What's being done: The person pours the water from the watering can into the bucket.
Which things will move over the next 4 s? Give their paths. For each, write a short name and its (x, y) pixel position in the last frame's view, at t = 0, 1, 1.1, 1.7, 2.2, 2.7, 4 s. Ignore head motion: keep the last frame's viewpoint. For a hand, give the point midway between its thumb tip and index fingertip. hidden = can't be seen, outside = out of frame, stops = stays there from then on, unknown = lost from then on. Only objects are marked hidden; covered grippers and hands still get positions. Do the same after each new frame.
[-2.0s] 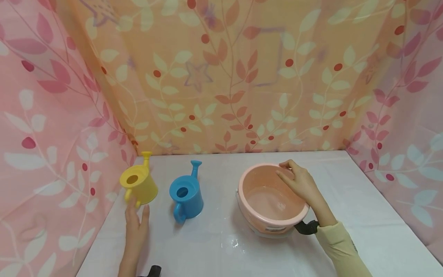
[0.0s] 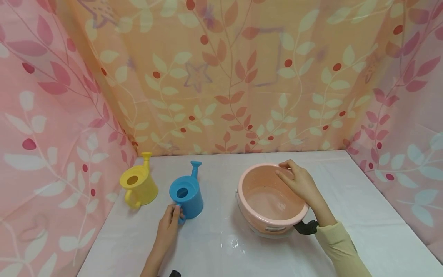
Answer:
blue watering can: (187, 198) (187, 197) (186, 197) (183, 196) (182, 194) (181, 192) (198, 193)
left hand: (178, 211) (178, 209) (177, 209) (171, 207) (167, 208) (166, 206) (176, 202)

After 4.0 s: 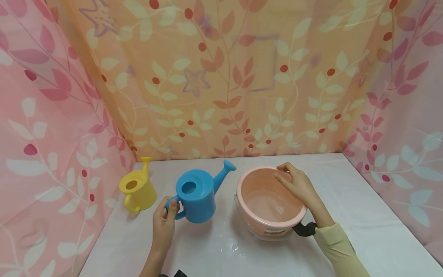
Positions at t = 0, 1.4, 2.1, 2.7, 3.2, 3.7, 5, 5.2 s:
blue watering can: (197, 195) (212, 202) (213, 198) stops
left hand: (175, 205) (190, 205) (191, 198) stops

